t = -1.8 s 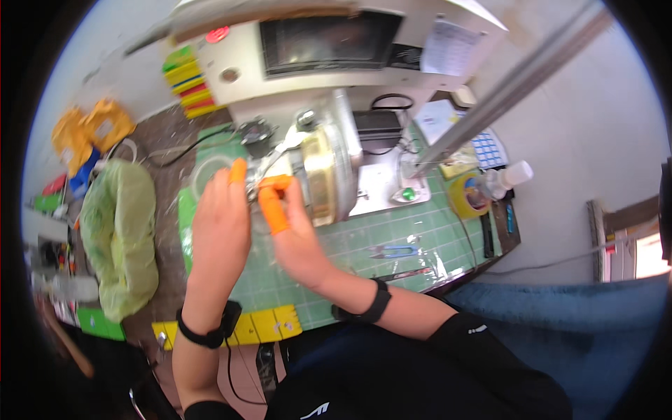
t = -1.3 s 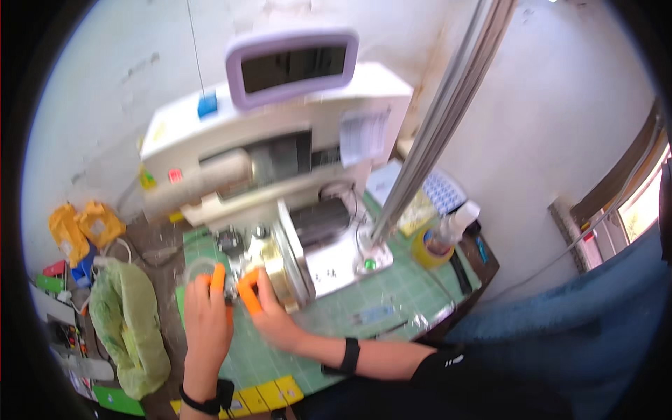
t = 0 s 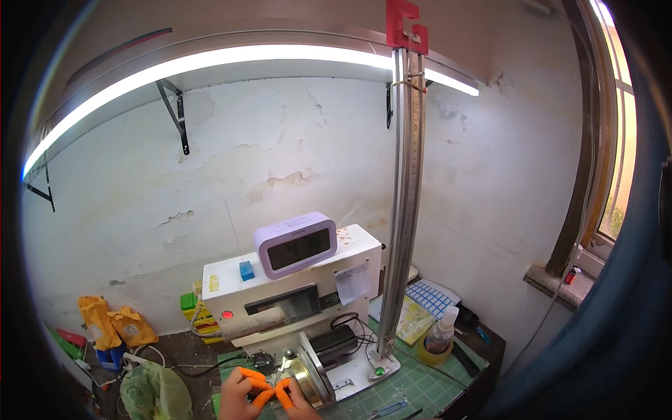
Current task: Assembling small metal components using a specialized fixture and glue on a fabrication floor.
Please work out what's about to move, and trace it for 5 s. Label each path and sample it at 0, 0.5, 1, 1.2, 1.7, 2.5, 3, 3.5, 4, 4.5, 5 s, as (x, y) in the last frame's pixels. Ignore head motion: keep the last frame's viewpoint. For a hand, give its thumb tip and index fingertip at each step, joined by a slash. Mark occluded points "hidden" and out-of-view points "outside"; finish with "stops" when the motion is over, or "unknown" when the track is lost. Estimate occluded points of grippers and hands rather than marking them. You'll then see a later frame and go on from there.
white glue bottle with nozzle: (449, 316) (449, 316) (449, 316) (459, 303) (313, 371) (307, 359) (318, 379) (470, 291) (452, 314) stops
black tweezers: (413, 414) (413, 414) (413, 414) (413, 414) (413, 414) (413, 414) (413, 414) (413, 414) (413, 414) outside (309, 375)
left hand: (272, 396)/(268, 389) (280, 419)/(281, 414) (263, 408)/(260, 404) (274, 408)/(271, 403) (278, 406)/(274, 399) (281, 405)/(276, 401) (282, 407)/(277, 400) (253, 413)/(251, 408) (253, 409)/(252, 404) (280, 403)/(277, 396) (282, 405)/(277, 398)
right hand: (276, 393)/(278, 391) (283, 416)/(284, 414) (442, 367)/(440, 356) (464, 304)/(464, 292) (344, 367)/(321, 333) (313, 357)/(314, 337) (327, 378)/(325, 357) (470, 292)/(470, 282) (431, 406)/(428, 396) outside (301, 381)/(305, 370)

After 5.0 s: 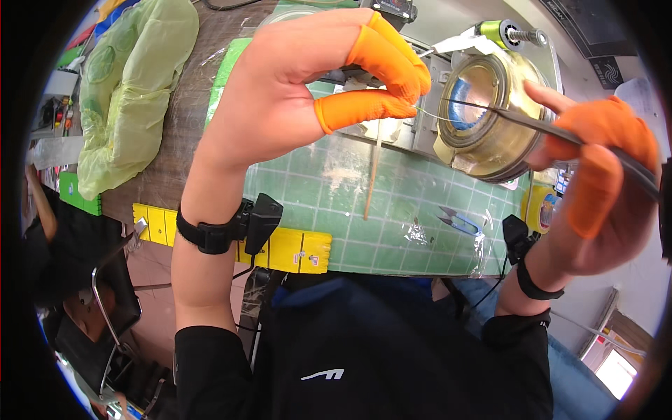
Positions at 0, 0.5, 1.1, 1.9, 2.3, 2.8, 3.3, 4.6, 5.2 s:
black tweezers: (567, 135) (560, 139) (558, 168) (454, 237) stops
small metal hook tied with fishing line: (421, 109) (425, 107) (422, 112) hidden hidden hidden hidden (250, 340) (238, 320)
left hand: (390, 112)/(405, 92) (392, 113)/(402, 95) (395, 116)/(403, 98) (400, 144)/(409, 126) (410, 110)/(424, 100) (105, 316)/(98, 314) (178, 351)/(153, 348) (245, 353)/(213, 331) (219, 323)/(206, 301)
right hand: (606, 163)/(578, 124) (530, 125)/(525, 100) (522, 169)/(520, 134) (494, 211)/(511, 199) (547, 195)/(562, 199) (554, 269)/(583, 255) (267, 393)/(251, 366) (268, 335)/(264, 334) (266, 328)/(265, 322)

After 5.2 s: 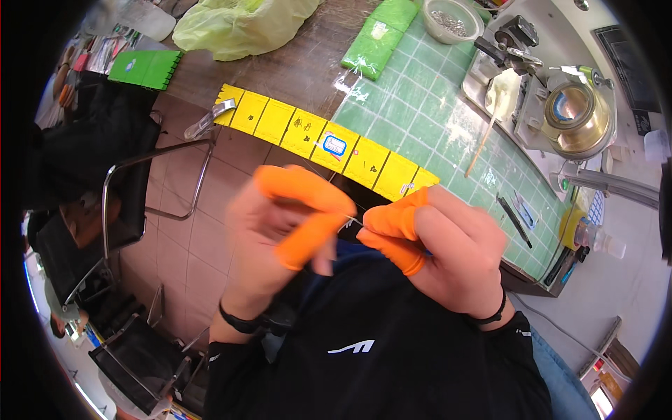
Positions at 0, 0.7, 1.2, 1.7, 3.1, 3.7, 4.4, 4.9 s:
left hand: (324, 220)/(319, 188) (91, 329)/(89, 331) (175, 166)/(170, 154) (234, 139)/(231, 125) (454, 7)/outside (429, 20)/(432, 16) (443, 21)/(448, 17) (444, 15)/(444, 8)
right hand: (382, 239)/(396, 225) (501, 376)/(441, 292) (423, 304)/(435, 197) (429, 215)/(417, 173) (460, 193)/(466, 163) (477, 201)/(481, 184) (482, 196)/(489, 182) (486, 194)/(492, 180)

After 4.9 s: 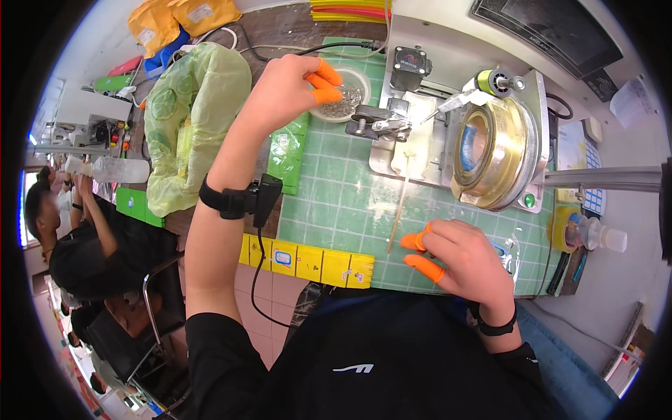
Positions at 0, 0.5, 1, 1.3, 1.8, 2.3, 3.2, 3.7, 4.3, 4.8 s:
small bare metal hook: hidden (362, 180) (379, 259) (388, 267) (402, 280) (407, 267) (415, 172) (415, 131) (412, 130) (409, 128)
left hand: (332, 92)/(332, 80) (351, 185)/(359, 164) (368, 267)/(367, 211) (367, 260)/(375, 206) (358, 265)/(363, 196) (383, 262)/(395, 257) (389, 125)/(392, 112) (387, 126)/(397, 117) (377, 124)/(390, 107) (377, 156)/(394, 138)
right hand: (412, 263)/(416, 247) (409, 269)/(415, 246) (389, 266)/(391, 244) (406, 251)/(422, 234) (407, 276)/(407, 269) (412, 262)/(417, 254) (426, 157)/(418, 135) (421, 141)/(418, 128) (408, 137)/(419, 131) (415, 135)/(422, 129)

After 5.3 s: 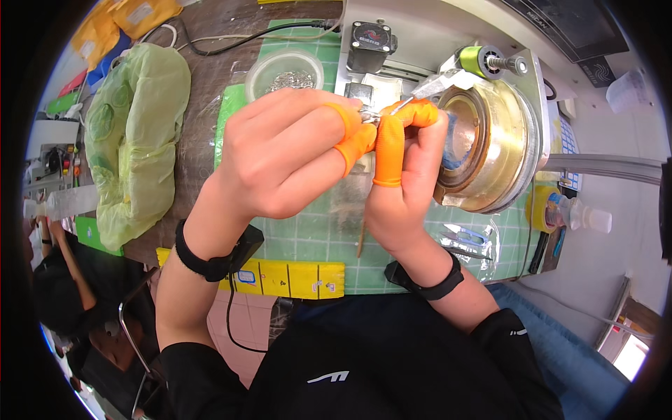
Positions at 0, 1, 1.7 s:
left hand: (323, 161)/(332, 138) (334, 163)/(359, 132) (333, 158)/(333, 146)

